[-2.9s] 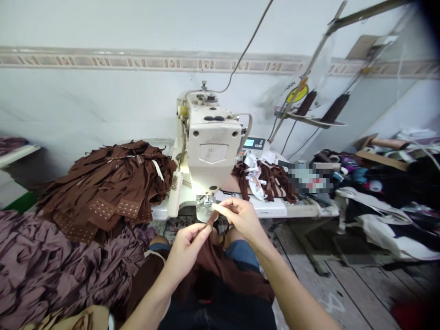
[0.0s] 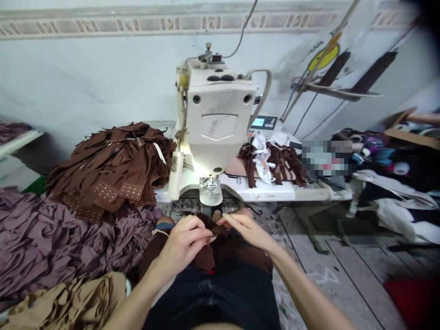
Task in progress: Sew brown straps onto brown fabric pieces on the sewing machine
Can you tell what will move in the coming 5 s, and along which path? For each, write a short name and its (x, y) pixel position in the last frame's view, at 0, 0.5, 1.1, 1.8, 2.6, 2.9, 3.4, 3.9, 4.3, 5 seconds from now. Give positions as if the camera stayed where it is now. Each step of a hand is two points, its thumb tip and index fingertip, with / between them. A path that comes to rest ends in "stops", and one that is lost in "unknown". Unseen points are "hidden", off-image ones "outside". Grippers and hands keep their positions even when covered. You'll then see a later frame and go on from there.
brown fabric piece: (217, 249) (207, 257) (211, 259) (218, 234) (240, 236) (235, 240) (232, 240) (233, 240) (212, 223) (210, 230)
brown strap: (219, 231) (220, 243) (216, 251) (218, 202) hidden hidden (225, 201) (225, 201) hidden hidden
left hand: (206, 232)/(211, 236) (216, 242)/(210, 239) (224, 260)/(216, 244) (215, 217)/(221, 204) (217, 216)/(224, 203) (217, 216)/(226, 201) (219, 213)/(225, 198) (221, 208)/(222, 193) (199, 214)/(205, 205) unknown
right hand: (225, 220)/(220, 231) (222, 251)/(224, 261) (214, 250)/(222, 255) (216, 192)/(212, 196) (218, 188)/(217, 195) (217, 189)/(219, 196) (227, 194)/(222, 204) (227, 203)/(225, 219) (222, 251)/(224, 254) (255, 266)/(268, 271)

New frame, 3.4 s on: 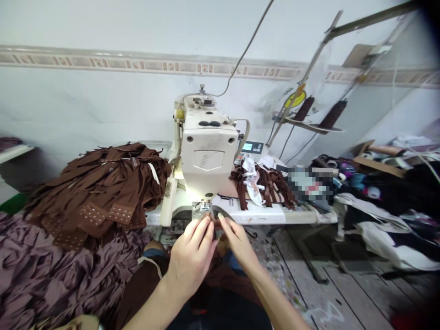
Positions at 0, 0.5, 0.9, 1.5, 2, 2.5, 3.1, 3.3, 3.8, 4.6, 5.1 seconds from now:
brown fabric piece: (220, 270) (221, 269) (204, 252) (204, 258) (194, 265) (191, 250) stops
brown fabric piece: (143, 284) (143, 284) (143, 284) (143, 284) (143, 284) (149, 288) (148, 280) (159, 279) (190, 291) (157, 297) (173, 311)
white fabric tie strip: (152, 262) (152, 262) (152, 262) (152, 262) (152, 262) (144, 294) hidden hidden hidden hidden hidden
left hand: (211, 238)/(216, 222) (213, 233)/(214, 217) (191, 239)/(197, 230) unknown
right hand: (219, 217)/(214, 228) (219, 227)/(218, 244) (215, 282)/(217, 285) (250, 301)/(264, 306) (213, 268)/(214, 258) (177, 255)/(180, 254) (182, 259)/(190, 262) (183, 269)/(191, 266) (212, 271)/(209, 265) (230, 274)/(222, 266) (207, 297)/(223, 302)

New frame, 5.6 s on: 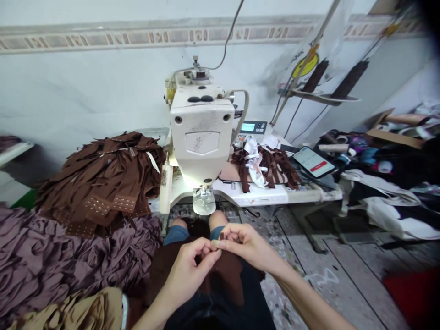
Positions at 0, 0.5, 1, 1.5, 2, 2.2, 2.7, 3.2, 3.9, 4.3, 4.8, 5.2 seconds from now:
brown fabric piece: (219, 273) (197, 250) (190, 242) (200, 231) (218, 232) (219, 233) (212, 222) (205, 228) (195, 255) (210, 264) (200, 267) (204, 256)
left hand: (217, 250)/(214, 259) (195, 219)/(201, 209) (204, 227)/(213, 219) (208, 224)/(215, 212) (216, 218)/(214, 202) (217, 216)/(214, 201) (216, 241)/(224, 234) (227, 251)/(236, 238) (220, 268)/(220, 274) (215, 245)/(220, 241) (201, 228)/(205, 230) (207, 227)/(212, 208)
right hand: (215, 245)/(220, 248) (208, 200)/(207, 204) (211, 218)/(204, 206) (220, 217)/(212, 208) (221, 212)/(223, 222) (222, 211)/(221, 221) (243, 230)/(246, 241) (246, 256)/(259, 268) (226, 230)/(237, 244) (226, 263)/(226, 255) (208, 216)/(208, 219) (212, 197)/(215, 200)

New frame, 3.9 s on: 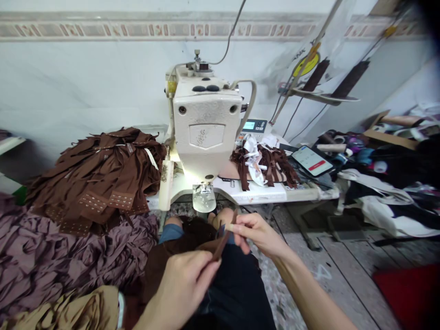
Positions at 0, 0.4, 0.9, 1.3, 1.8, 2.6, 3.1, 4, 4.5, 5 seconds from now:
brown fabric piece: (196, 252) (210, 260) (202, 263) (204, 251) (212, 243) hidden hidden (200, 226) (201, 234) (211, 246)
brown strap: hidden hidden hidden hidden hidden hidden (279, 162) (289, 241) (232, 242) (223, 266)
left hand: (220, 266)/(220, 271) (215, 242)/(221, 238) (201, 225)/(205, 227) (207, 224)/(213, 205) (212, 220)/(212, 200) unknown
right hand: (227, 227)/(237, 241) (227, 260)/(227, 252) (209, 212)/(209, 216) (212, 194)/(215, 197) (221, 219)/(213, 227) (271, 182)/(270, 187) (272, 159)/(273, 157) (256, 224)/(253, 220) (234, 230)/(230, 231) (218, 261)/(224, 265)

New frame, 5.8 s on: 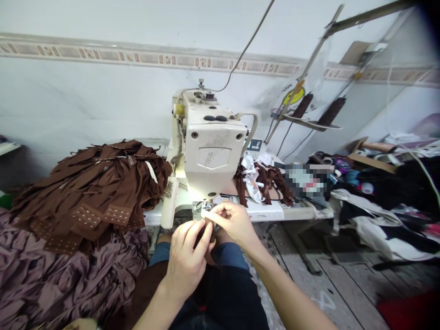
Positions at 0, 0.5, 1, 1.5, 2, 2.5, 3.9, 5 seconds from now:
brown fabric piece: (208, 268) (210, 268) (212, 267) (202, 255) (206, 261) (198, 269) (203, 258) (201, 296)
brown strap: (212, 234) (214, 251) (216, 246) (208, 235) (226, 234) (220, 224) hidden hidden
left hand: (206, 239)/(213, 224) (201, 235)/(216, 220) (205, 232)/(214, 216) (197, 236)/(192, 225) (205, 239)/(202, 249) (204, 237)/(207, 238) (189, 264)/(195, 261) (212, 270)/(210, 280)
right hand: (205, 212)/(211, 218) (219, 232)/(219, 248) (220, 225)/(222, 244) (214, 248)/(218, 259) (223, 241)/(222, 228) (214, 209)/(217, 212) (214, 235)/(210, 233) (205, 266)/(212, 271)

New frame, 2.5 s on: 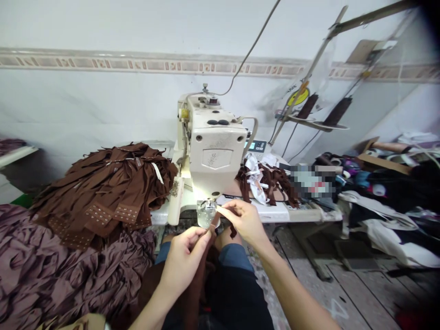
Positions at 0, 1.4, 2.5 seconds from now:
brown fabric piece: (203, 266) (208, 256) (205, 291)
left hand: (209, 234)/(212, 237) (194, 262)/(199, 258) (216, 267)/(214, 277)
right hand: (218, 208)/(221, 212) (219, 233)/(214, 232) (210, 262)/(216, 268)

